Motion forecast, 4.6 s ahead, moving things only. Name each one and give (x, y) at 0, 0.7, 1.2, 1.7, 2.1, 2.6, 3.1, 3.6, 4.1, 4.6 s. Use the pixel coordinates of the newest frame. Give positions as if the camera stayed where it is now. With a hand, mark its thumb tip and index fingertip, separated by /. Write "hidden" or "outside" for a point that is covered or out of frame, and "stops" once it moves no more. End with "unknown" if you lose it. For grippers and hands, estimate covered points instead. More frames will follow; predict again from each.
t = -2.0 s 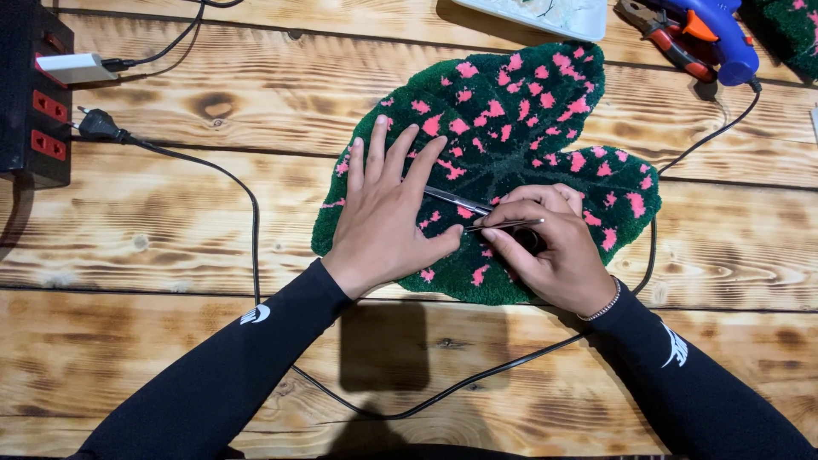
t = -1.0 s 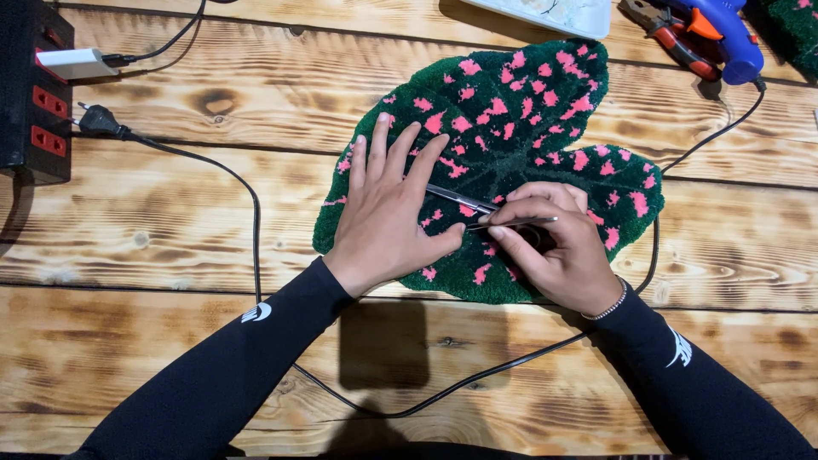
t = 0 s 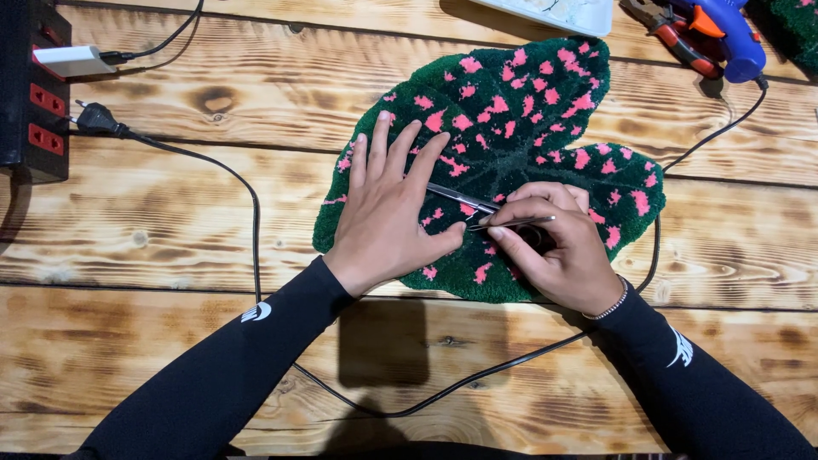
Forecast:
metal tweezers: (514, 224) (525, 211) (516, 227) (521, 221) (524, 213) (514, 228) (515, 228) (522, 219) (525, 212) (510, 237)
right hand: (495, 236)/(496, 223) (502, 222)/(503, 209) (496, 243)/(499, 228) (501, 234)/(503, 223) (502, 223)/(504, 210) (496, 247)/(498, 232) (497, 244)/(500, 231) (501, 234)/(504, 225) (500, 224)/(502, 212) (490, 253)/(491, 238)

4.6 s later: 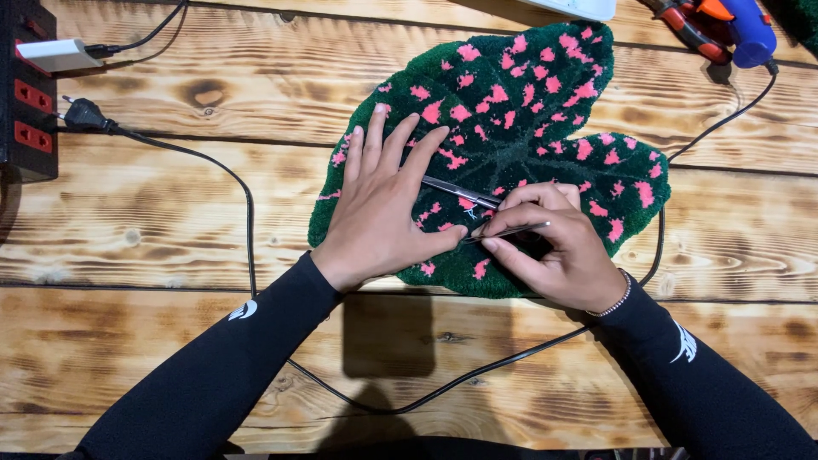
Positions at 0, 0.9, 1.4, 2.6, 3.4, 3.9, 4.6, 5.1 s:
metal tweezers: (510, 231) (508, 230) (524, 205) (557, 189) (583, 170) (584, 161) (541, 164) (530, 159)
left hand: (459, 236)/(441, 128) (458, 234)/(439, 127) (457, 234)/(438, 127) (468, 219)/(458, 215) outside outside (367, 112)/(351, 100) (358, 120)/(341, 119)
right hand: (489, 248)/(490, 233) (487, 245)/(485, 233) (500, 217)/(504, 202) (526, 195)/(535, 180) (555, 179)/(562, 162) (556, 170)/(564, 154) (512, 175)/(516, 155) (503, 174)/(508, 151)

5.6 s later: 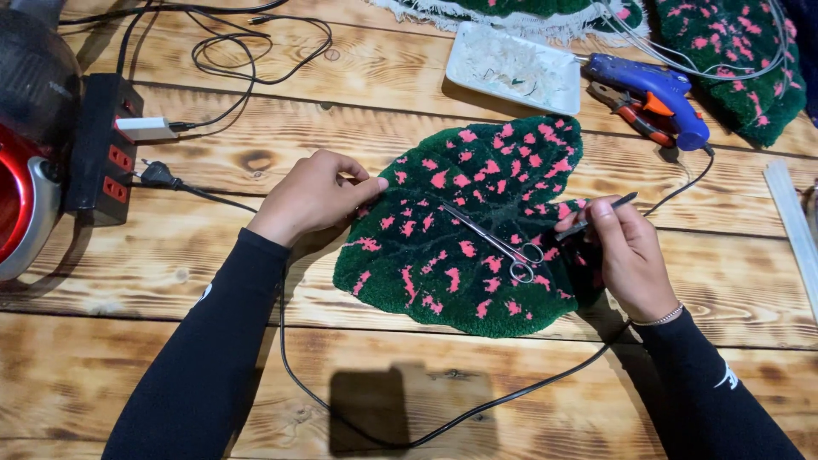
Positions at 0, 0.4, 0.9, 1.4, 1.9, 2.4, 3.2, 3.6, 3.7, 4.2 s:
green leaf-shaped tufted rug with pink spots: (468, 227) (468, 227) (468, 227) (486, 237) (485, 233) (462, 238) (523, 259) (480, 265) (483, 268) (476, 263)
metal tweezers: (597, 216) (629, 175) (610, 157) (617, 165) stops
long steel scissors: (495, 241) (495, 241) (495, 241) (496, 237) (589, 169) (642, 137) (654, 180) (652, 183) (647, 181) (622, 153)
left hand: (385, 187)/(365, 194) (394, 191)/(350, 203) (401, 193)/(355, 206) (413, 206)/(363, 208) (405, 205)/(390, 205) (375, 176)/(392, 146) (343, 258)/(408, 224) (355, 298)/(380, 247) (343, 299)/(364, 230) (330, 197)/(315, 169)
right hand: (599, 205)/(573, 218) (609, 180)/(607, 198) (594, 164)/(618, 159) (503, 254)/(508, 238) (579, 189)/(578, 198) (609, 153)/(602, 167) (630, 174)/(613, 186) (616, 190)/(602, 205) (615, 193)/(600, 204) (612, 176)/(614, 183)

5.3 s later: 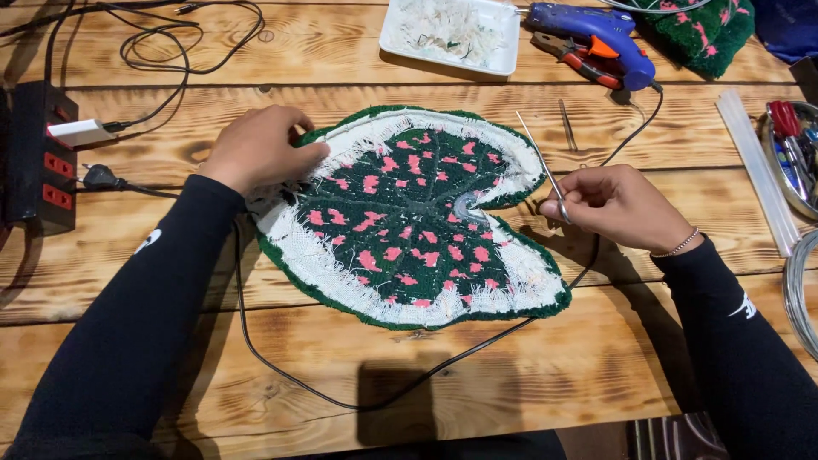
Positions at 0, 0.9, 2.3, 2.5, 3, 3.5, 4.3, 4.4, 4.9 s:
green leaf-shaped tufted rug with pink spots: (409, 217) (401, 216) (389, 211) stops
long steel scissors: (546, 170) (508, 286) (490, 288) (494, 274) (480, 218) (444, 183) (490, 306) stops
left hand: (326, 146)/(306, 127) (433, 310)/(436, 293) (405, 316)/(416, 287) (406, 304)/(412, 273) (411, 287)/(401, 285) (410, 290)/(404, 285) (410, 294)/(408, 290) (411, 291)/(408, 289) (414, 299)/(407, 294)
right hand: (553, 209)/(554, 211) (548, 324)/(545, 292) (528, 323)/(515, 286) (524, 310)/(515, 275) (499, 261)/(503, 228) (465, 233)/(463, 204) (531, 342)/(524, 306) (527, 344)/(516, 305) (523, 333)/(513, 304)

